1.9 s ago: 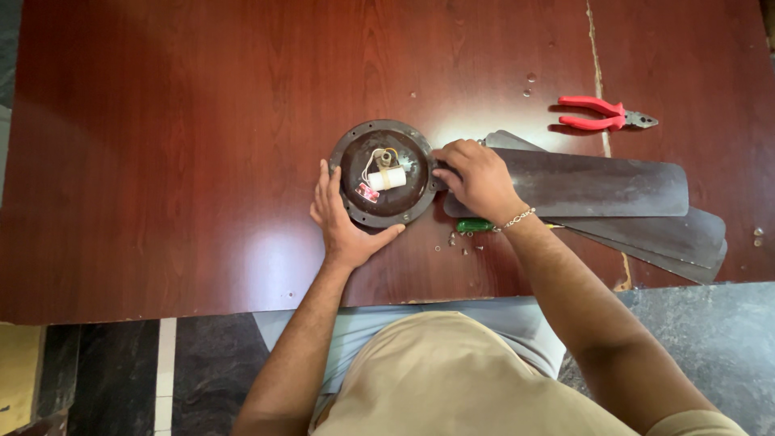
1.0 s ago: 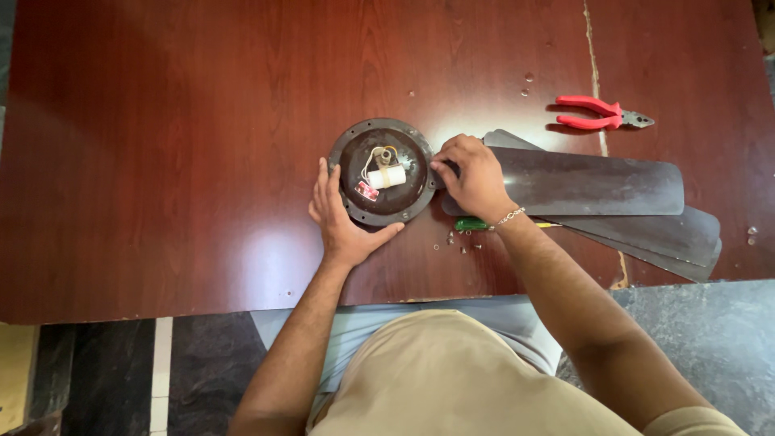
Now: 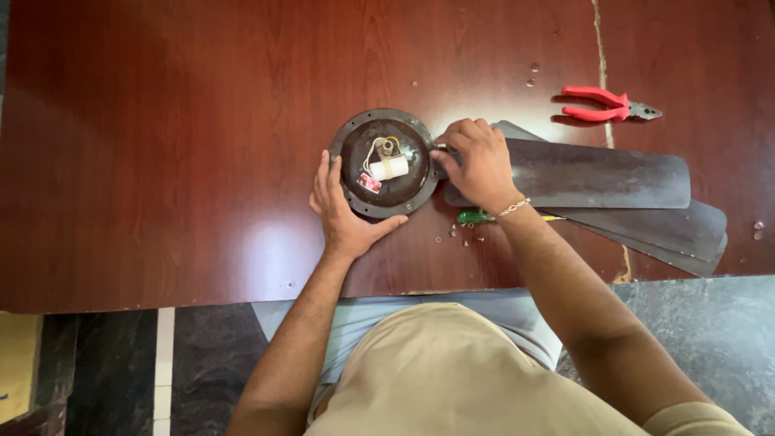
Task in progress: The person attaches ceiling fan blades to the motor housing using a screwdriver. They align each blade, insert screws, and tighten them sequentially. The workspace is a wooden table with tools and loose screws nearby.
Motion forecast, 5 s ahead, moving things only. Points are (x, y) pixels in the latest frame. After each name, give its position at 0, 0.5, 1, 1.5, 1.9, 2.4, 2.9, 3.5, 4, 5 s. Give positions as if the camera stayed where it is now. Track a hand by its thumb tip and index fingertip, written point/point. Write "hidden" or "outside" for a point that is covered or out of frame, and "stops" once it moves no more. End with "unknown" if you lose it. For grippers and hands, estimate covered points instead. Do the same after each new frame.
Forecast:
small metal screw: (453, 234) (453, 234) (454, 234) (447, 181) (437, 172) (438, 172) (434, 177) stops
right hand: (436, 157)/(440, 151) (449, 188)/(452, 175) (458, 243)/(456, 237) (450, 185)/(452, 179) (442, 175)/(440, 170) (442, 176)/(439, 171) (435, 179)/(443, 173) (437, 179)/(446, 174) (439, 179)/(442, 173) (431, 180)/(441, 178)

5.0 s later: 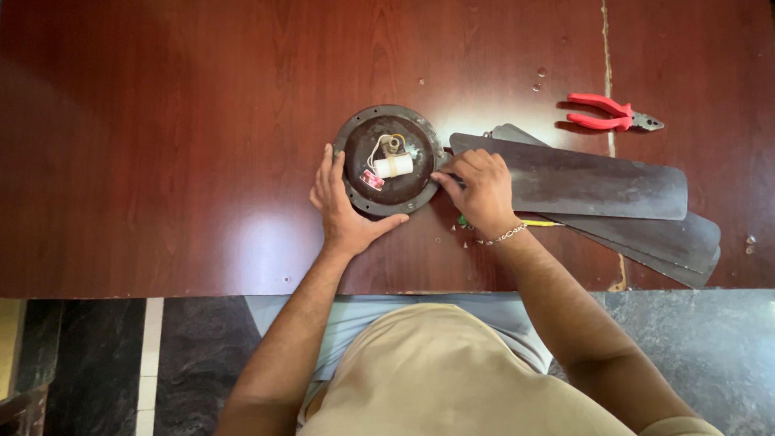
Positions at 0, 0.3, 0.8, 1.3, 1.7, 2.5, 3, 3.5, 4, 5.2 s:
green-handled screwdriver: (494, 222) (494, 222) (494, 222) (494, 222) (494, 222) (494, 222) (498, 223) (500, 225) (534, 167) (477, 157)
right hand: (434, 177)/(445, 175) (438, 180)/(446, 166) (439, 177)/(443, 169) (439, 176)/(444, 172) (435, 176)/(447, 172) (447, 180)/(461, 172) (474, 229)/(471, 217) (479, 230)/(476, 211) (568, 166)/(574, 145) (495, 154)/(511, 129)

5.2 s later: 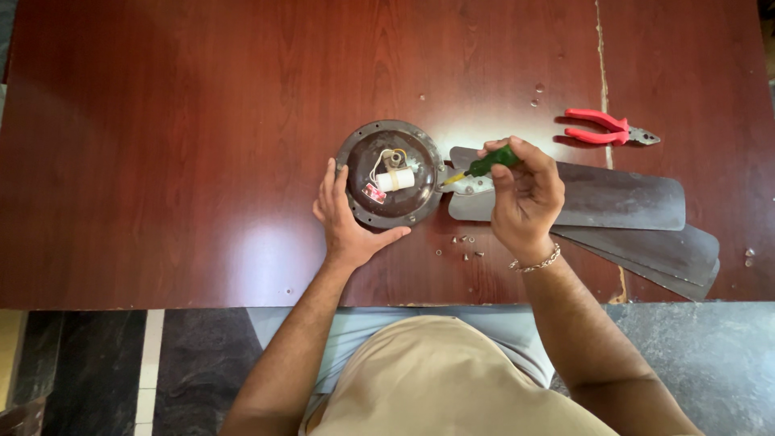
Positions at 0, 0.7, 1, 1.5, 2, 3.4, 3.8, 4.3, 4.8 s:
green-handled screwdriver: (478, 168) (468, 168) (469, 166) (475, 166) (474, 169) (470, 156) (468, 161) (467, 181) (471, 168)
right hand: (496, 166)/(511, 141) (474, 168)/(496, 158) (474, 165)/(494, 152) (480, 165)/(505, 145) (480, 169)/(505, 154) (484, 158)/(495, 140) (483, 168)/(491, 149) (482, 186)/(486, 178) (489, 175)/(497, 166)

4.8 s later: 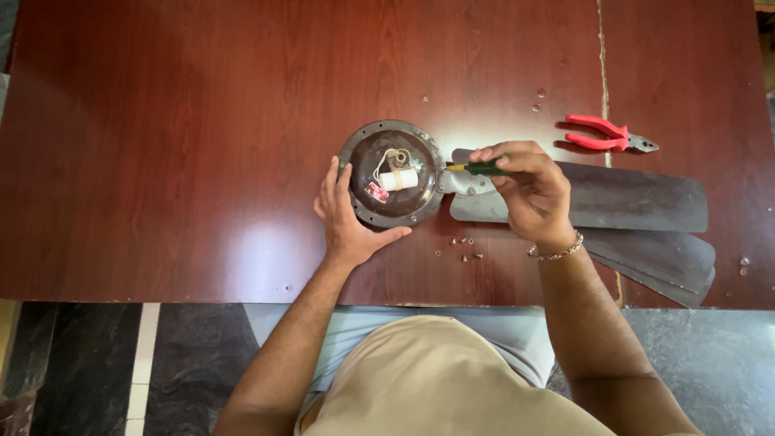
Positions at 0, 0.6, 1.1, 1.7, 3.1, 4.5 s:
dark grey fan blade: (579, 196) (579, 196) (579, 196) (579, 196) (579, 196) (347, 47)
green-handled screwdriver: (476, 167) (472, 166) (470, 166) (486, 157) (477, 156) (501, 227)
small metal screw: (442, 168) (440, 167) (442, 170) (442, 171) (443, 172) (398, 130)
small metal screw: (440, 189) (440, 189) (440, 189) (440, 189) (440, 189) (379, 137)
left hand: (408, 230)/(345, 166) (408, 230)/(345, 165) (407, 232)/(346, 165) (408, 232)/(347, 166) (409, 233)/(347, 167) (420, 236)/(385, 180)
right hand: (493, 175)/(502, 166) (486, 173)/(495, 164) (479, 171)/(493, 159) (495, 147)/(526, 146) (477, 156)/(505, 142) (515, 221)/(529, 205)

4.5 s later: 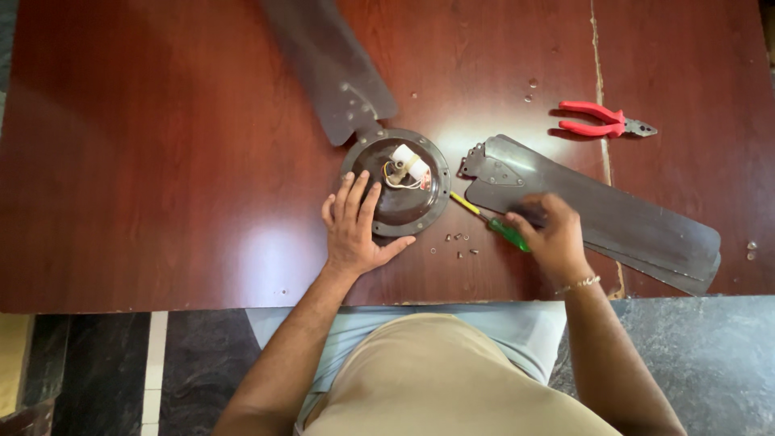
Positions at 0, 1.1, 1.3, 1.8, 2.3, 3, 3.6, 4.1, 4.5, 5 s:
dark grey fan blade: (322, 55) (294, 68) (297, 68) (307, 79) stops
dark grey fan blade: (599, 212) (569, 179) stops
small metal screw: (458, 236) (458, 236) (458, 236) (458, 236) (458, 236) (462, 241) (463, 241) (463, 242) (464, 243) (455, 188)
left hand: (413, 238)/(375, 184) (412, 242)/(365, 176) stops
right hand: (510, 219)/(523, 202) (514, 223)/(469, 159) (516, 222)/(471, 159) (504, 220)/(474, 155) (465, 244)/(467, 237) (474, 246)/(471, 242) (472, 246)/(469, 240) (470, 249)/(470, 242) (471, 248)/(470, 243) (459, 193)/(460, 187)

